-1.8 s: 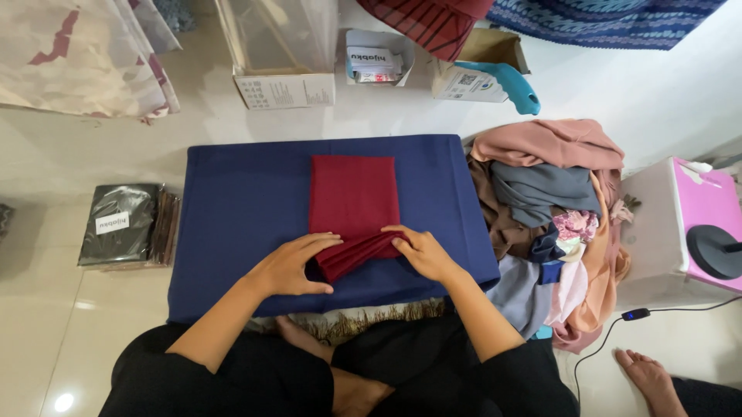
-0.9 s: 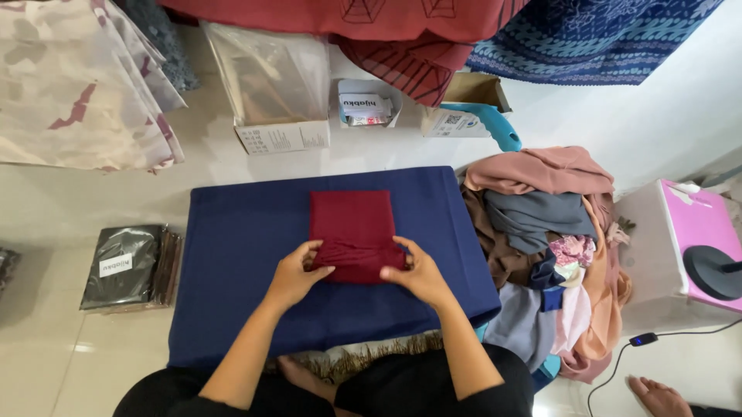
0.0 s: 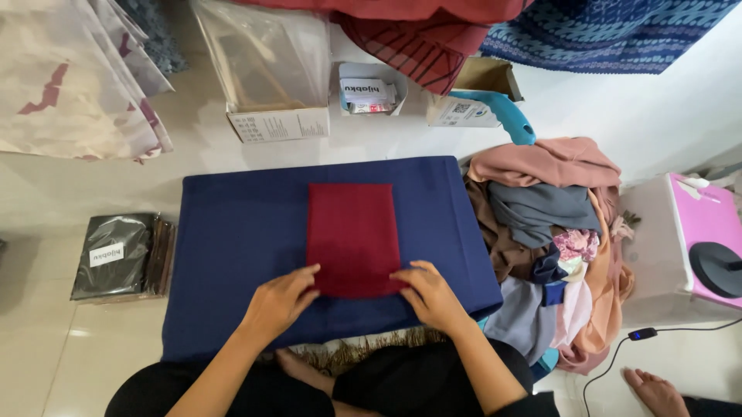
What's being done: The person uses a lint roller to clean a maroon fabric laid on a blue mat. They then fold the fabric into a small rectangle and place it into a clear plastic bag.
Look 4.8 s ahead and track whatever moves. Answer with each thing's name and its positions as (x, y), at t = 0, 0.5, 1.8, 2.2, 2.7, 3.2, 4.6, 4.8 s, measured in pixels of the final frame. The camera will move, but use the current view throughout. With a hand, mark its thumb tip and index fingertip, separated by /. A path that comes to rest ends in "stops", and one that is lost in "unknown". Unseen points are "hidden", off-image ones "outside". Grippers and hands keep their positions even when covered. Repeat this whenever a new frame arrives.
maroon fabric: (352, 239) (354, 210) (347, 214) (348, 217) (349, 215) (427, 255) (435, 265) (435, 257)
left hand: (317, 288)/(311, 280) (314, 183)/(308, 189) (314, 186)/(306, 188) (323, 187)/(311, 182) (321, 189)/(312, 186) (390, 247)/(382, 227) (406, 300)/(417, 268) (405, 283)/(408, 264)
right hand: (402, 285)/(396, 278) (390, 184)/(391, 187) (386, 192)/(391, 191) (380, 190)/(391, 189) (375, 195)/(388, 190) (466, 254)/(473, 238) (455, 304)/(443, 264) (470, 284)/(452, 264)

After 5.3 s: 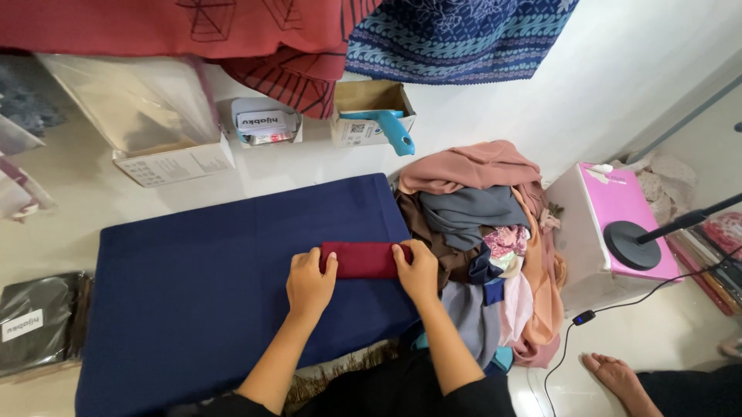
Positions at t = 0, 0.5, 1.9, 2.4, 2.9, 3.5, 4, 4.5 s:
maroon fabric: (362, 259) (362, 263) (338, 289) (345, 315) (392, 275) (404, 267) stops
clear plastic bag: hidden hidden hidden hidden hidden hidden (118, 119) (234, 303)
left hand: (333, 256)/(323, 261) (335, 261)/(321, 251) (292, 256)/(291, 209) (326, 287)/(331, 276) (273, 245)/(280, 216) (105, 41)/(108, 45) (76, 44)/(117, 65) (301, 321)/(298, 307)
right hand: (394, 249)/(398, 247) (393, 247)/(396, 241) (342, 293)/(316, 276) (346, 312)/(332, 286) (388, 274)/(370, 248) (403, 265)/(397, 238) stops

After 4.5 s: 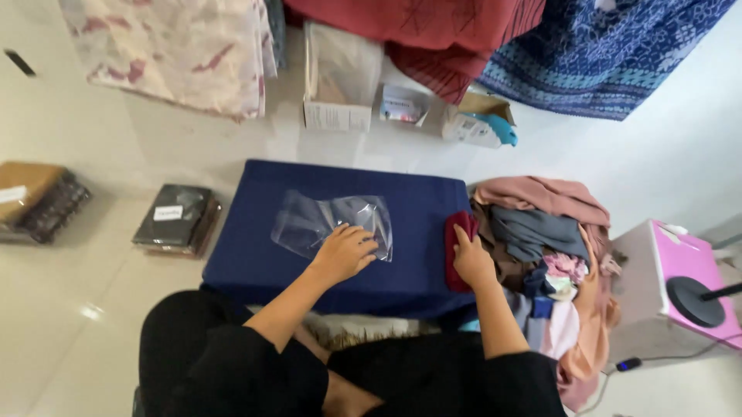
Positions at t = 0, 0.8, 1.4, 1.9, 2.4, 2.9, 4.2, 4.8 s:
maroon fabric: (458, 249) (456, 248) (452, 247) (438, 236) (382, 275) (369, 272) (374, 220) (375, 225)
clear plastic bag: (330, 226) (324, 234) (330, 224) (340, 220) (342, 202) (337, 198) (356, 196) (336, 204)
left hand: (375, 255)/(374, 245) (288, 244)/(287, 241) (296, 239)/(296, 240) (350, 238)/(350, 233) (357, 217)/(358, 215) (361, 224)/(362, 220) (372, 239)/(359, 213) (335, 229)/(333, 221)
right hand: (457, 246)/(456, 226) (456, 243)/(460, 224) (452, 243)/(455, 223) (436, 234)/(438, 206) (380, 270)/(372, 239) (372, 260)/(370, 235) (386, 240)/(376, 221) (372, 254)/(369, 228)

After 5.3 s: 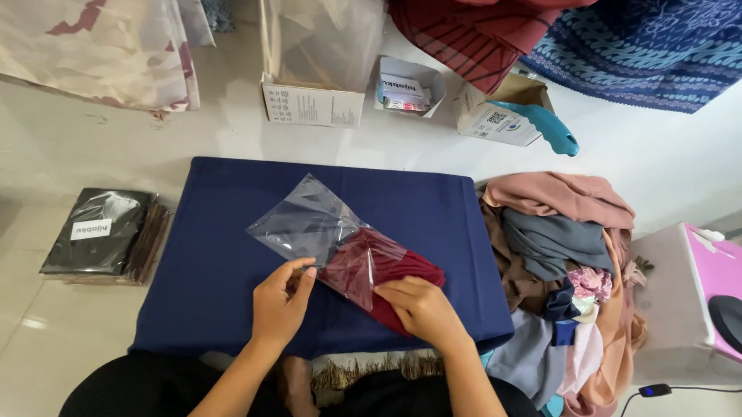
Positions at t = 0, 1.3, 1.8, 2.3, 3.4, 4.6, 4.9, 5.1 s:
left hand: (313, 273)/(313, 262) (316, 281)/(318, 272) (316, 282)/(319, 271) (317, 283)/(320, 272) (363, 273)/(366, 255) (385, 284)/(391, 246) stops
right hand: (392, 302)/(378, 290) (389, 294)/(386, 288) (394, 295)/(370, 258) (396, 298)/(370, 246) (395, 312)/(408, 274) (389, 309)/(401, 271) (406, 287)/(431, 267) (409, 288)/(423, 272)

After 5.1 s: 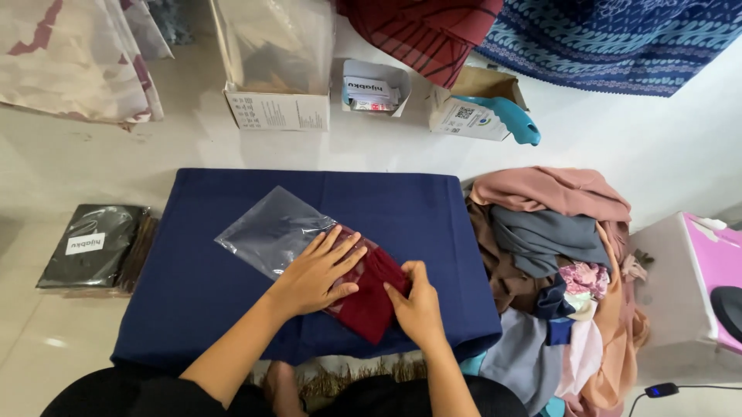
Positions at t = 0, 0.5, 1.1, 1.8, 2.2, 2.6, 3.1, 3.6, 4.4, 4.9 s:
maroon fabric: (363, 286) (366, 289) (361, 284) (335, 268) (332, 264) (319, 276) (321, 275) (295, 271) (304, 257) (281, 249)
clear plastic bag: (290, 243) (290, 252) (285, 253) (266, 239) (268, 245) (257, 261) (260, 259) (262, 260) (300, 253) (274, 247)
left hand: (357, 290)/(364, 248) (360, 289)/(362, 246) (360, 292)/(361, 253) (264, 271)/(269, 264) (292, 277)/(309, 286) (306, 280)/(320, 282) (308, 279)/(322, 279) (311, 281)/(330, 280) (284, 271)/(321, 262) (277, 268)/(308, 254)
right hand: (387, 287)/(401, 271) (388, 292)/(387, 273) (383, 291)/(374, 279) (374, 281)/(365, 273) (379, 285)/(373, 264) (361, 294)/(354, 273) (366, 286)/(356, 262) (342, 276)/(331, 259) (330, 249)/(320, 232) (323, 257)/(311, 227)

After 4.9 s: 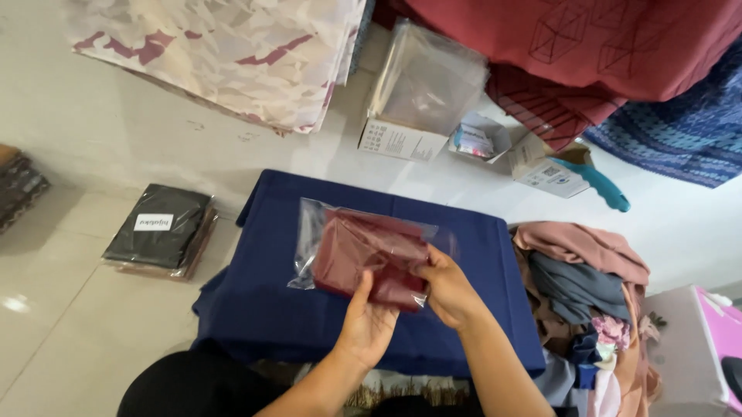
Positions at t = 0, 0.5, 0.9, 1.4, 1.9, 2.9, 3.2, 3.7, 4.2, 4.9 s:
maroon fabric: (370, 259) (371, 261) (406, 247) (387, 272) (391, 282) (397, 291) (401, 287) stops
clear plastic bag: (363, 256) (373, 260) (410, 247) (385, 269) (382, 279) (390, 287) (391, 282) stops
left hand: (366, 276)/(389, 267) (386, 283)/(404, 277) (411, 292)/(432, 308) (335, 235)/(341, 233) (331, 232)/(332, 227) (395, 292)/(397, 262) (392, 283)/(397, 259) stops
right hand: (412, 272)/(398, 243) (407, 261)/(391, 240) (441, 250)/(424, 227) (428, 271)/(423, 261) (429, 262)/(427, 279) (436, 304)/(438, 301) (436, 304)/(425, 301) (442, 315)/(419, 296) (422, 319)/(409, 285) (427, 313)/(408, 285)

